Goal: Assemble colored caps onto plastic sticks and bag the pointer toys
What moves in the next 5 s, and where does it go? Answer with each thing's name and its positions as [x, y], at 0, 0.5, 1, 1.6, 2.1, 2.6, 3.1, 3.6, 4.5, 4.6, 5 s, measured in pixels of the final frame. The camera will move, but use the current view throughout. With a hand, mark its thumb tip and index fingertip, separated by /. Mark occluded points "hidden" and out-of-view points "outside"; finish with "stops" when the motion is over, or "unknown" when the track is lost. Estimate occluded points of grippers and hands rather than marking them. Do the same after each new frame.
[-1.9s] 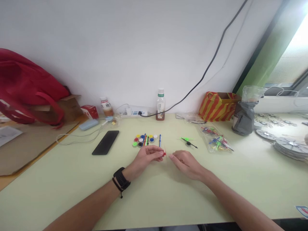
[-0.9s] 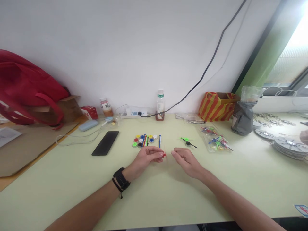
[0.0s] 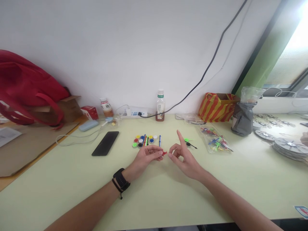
red pointer toy: [164, 153] [165, 155] [171, 150] [183, 153] [184, 148] stops
blue cap: [152, 141] [152, 141] [152, 141] [153, 147] [153, 149] [154, 152] hidden hidden [155, 152] stops
blue plastic stick: [160, 141] [160, 141] [160, 141] [160, 141] [160, 141] [163, 140] [168, 142] [176, 141] [173, 144] stops
left hand: [163, 153]/[163, 151] [164, 154]/[165, 152] [161, 151]/[160, 146] [154, 149]/[157, 146] [161, 156]/[163, 150] [159, 153]/[162, 147] [160, 154]/[165, 149] [162, 158]/[164, 150] [161, 155]/[162, 150] stops
right hand: [170, 155]/[171, 142] [167, 156]/[167, 154] [173, 152]/[172, 154] [184, 155]/[185, 156] [185, 147]/[185, 148] [177, 151]/[178, 150] [172, 158]/[166, 140] [173, 150]/[172, 147] [172, 153]/[170, 150] stops

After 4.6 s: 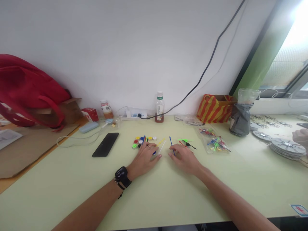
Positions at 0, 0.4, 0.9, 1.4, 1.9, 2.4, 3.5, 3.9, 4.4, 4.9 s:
blue cap: [154, 153] [154, 154] [153, 154] [156, 155] [157, 150] [162, 153] [166, 157] [165, 154] stops
blue plastic stick: [172, 145] [171, 146] [169, 153] [168, 147] [171, 139] [163, 154] [167, 161] [166, 155] stops
left hand: [160, 156]/[161, 150] [161, 156]/[162, 150] [157, 155]/[160, 154] [158, 156]/[162, 155] [161, 153]/[160, 150] [166, 158]/[165, 152] [167, 161]/[167, 157] [165, 157]/[164, 152] stops
right hand: [171, 155]/[170, 151] [171, 155]/[169, 152] [175, 155]/[170, 153] [174, 149]/[168, 147] [175, 143]/[175, 144] [168, 154]/[168, 156] [172, 149]/[171, 141] [173, 152]/[170, 147] [168, 155]/[167, 154] [168, 157]/[164, 156]

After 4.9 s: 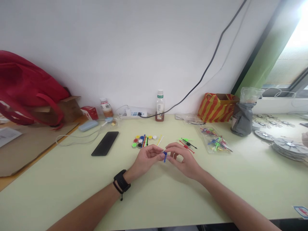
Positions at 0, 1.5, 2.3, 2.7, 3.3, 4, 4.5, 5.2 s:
blue cap: [165, 153] hidden hidden hidden [186, 146] stops
blue plastic stick: [165, 157] [184, 145] hidden hidden [187, 148] stops
yellow cap: [150, 137] hidden [158, 155] [157, 152] [158, 154] [158, 149] [159, 149] [161, 152]
yellow plastic stick: [160, 141] [160, 141] hidden hidden [165, 160] [171, 155] [172, 151] [171, 163]
white plastic stick: [161, 147] [161, 147] [167, 158] [172, 146] [174, 143] stops
left hand: [165, 156]/[164, 153] [158, 153]/[161, 147] [160, 157]/[165, 154] [157, 154]/[161, 153] [162, 156]/[162, 153] [161, 151]/[160, 148] [162, 151]/[161, 148] [161, 149]/[163, 150]
right hand: [168, 157]/[164, 156] [186, 145]/[184, 145] [174, 154]/[172, 158] [177, 148]/[174, 148] [172, 155]/[170, 160] [177, 151]/[171, 155] [174, 147]/[171, 155] [171, 152]/[171, 151]

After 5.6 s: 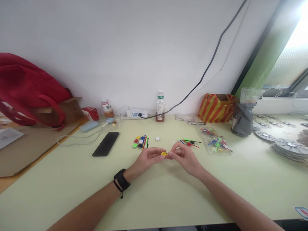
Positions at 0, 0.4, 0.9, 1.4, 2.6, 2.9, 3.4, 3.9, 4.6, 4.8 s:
yellow cap: [164, 154] [163, 153] [163, 156] [164, 158] [165, 155] [165, 155] [179, 144] [182, 160] hidden hidden
yellow plastic stick: [166, 155] [160, 156] [164, 156] [167, 156] [167, 160] [166, 156] [179, 145] [179, 159] hidden hidden
left hand: [165, 157]/[167, 152] [166, 158]/[166, 152] [165, 161]/[166, 155] [167, 162]/[168, 158] [166, 159]/[164, 154] [165, 158]/[164, 154] [160, 148]/[161, 151] [162, 150]/[163, 154] [160, 154]/[163, 144] [158, 150]/[161, 139]
right hand: [170, 152]/[174, 154] [170, 153]/[173, 154] [171, 152]/[173, 153] [171, 151]/[172, 153] [167, 155]/[167, 155] [168, 157]/[166, 155] [181, 151]/[181, 152] [187, 164]/[189, 163] [182, 149]/[179, 150] [179, 152]/[176, 155]

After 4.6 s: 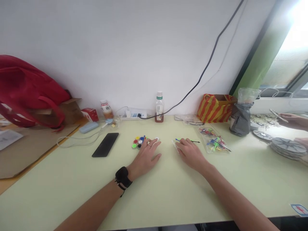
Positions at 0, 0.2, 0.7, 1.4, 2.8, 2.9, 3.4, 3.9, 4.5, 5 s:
white cap: [157, 139] [156, 139] [159, 150] [161, 150] [163, 156] [163, 156] [163, 153] [164, 153] [165, 154] [170, 160]
white plastic stick: [175, 145] [172, 145] [168, 159] [171, 150] [166, 154] [166, 154] [165, 159] [166, 159] [165, 151] [166, 158]
left hand: [159, 155]/[162, 144] [157, 150]/[160, 140] [159, 151]/[161, 152] [165, 156]/[165, 150] [166, 160]/[167, 159] [166, 160]/[167, 158] [164, 155]/[164, 152] [165, 156]/[164, 153] [165, 157]/[164, 153] [160, 149]/[160, 147]
right hand: [181, 149]/[178, 150] [178, 152]/[174, 155] [174, 155]/[173, 158] [170, 153]/[171, 156] [168, 154]/[168, 154] [168, 153]/[168, 153] [172, 152]/[170, 140] [169, 153]/[169, 153] [167, 154]/[168, 155] [175, 163]/[174, 164]

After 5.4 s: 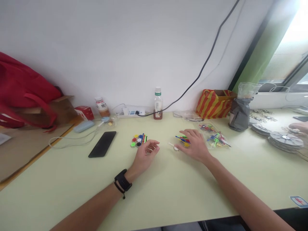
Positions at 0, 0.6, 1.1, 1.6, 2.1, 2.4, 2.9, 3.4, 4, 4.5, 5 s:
red pointer toy: [183, 144] [176, 148] [171, 152] stops
blue cap: [183, 139] [174, 145] [162, 153] stops
blue plastic stick: [181, 139] [173, 145] [162, 153] stops
yellow cap: [186, 145] [178, 150] [176, 154] [175, 157] stops
yellow plastic stick: [184, 144] [178, 150] [178, 153] [177, 157] stops
white cap: [176, 148] [174, 149] [168, 158] stops
white plastic stick: [174, 146] [172, 147] [166, 156] stops
green pointer toy: [185, 137] [175, 144] [167, 149] stops
black pointer toy: [186, 141] [179, 146] [173, 149] stops
clear plastic bag: hidden hidden [193, 117] [190, 118] [179, 123] [169, 134] [161, 120] [163, 126] stops
left hand: [159, 148]/[159, 145] [161, 153]/[163, 146] [165, 153]/[165, 143] [112, 179]/[141, 170] [158, 105]/[156, 101] [162, 124]/[160, 127] [163, 128]/[162, 128] [157, 130]/[158, 130] [159, 122]/[159, 126] [158, 121]/[158, 125] [163, 123]/[166, 123]
right hand: [178, 145]/[179, 135] [173, 152]/[168, 144] [171, 155]/[168, 144] [185, 128]/[185, 124] [177, 112]/[177, 108] [168, 126]/[167, 119] [166, 124]/[169, 121] [171, 119]/[173, 117] [174, 117]/[173, 121] [170, 120]/[172, 122] [180, 130]/[167, 126]

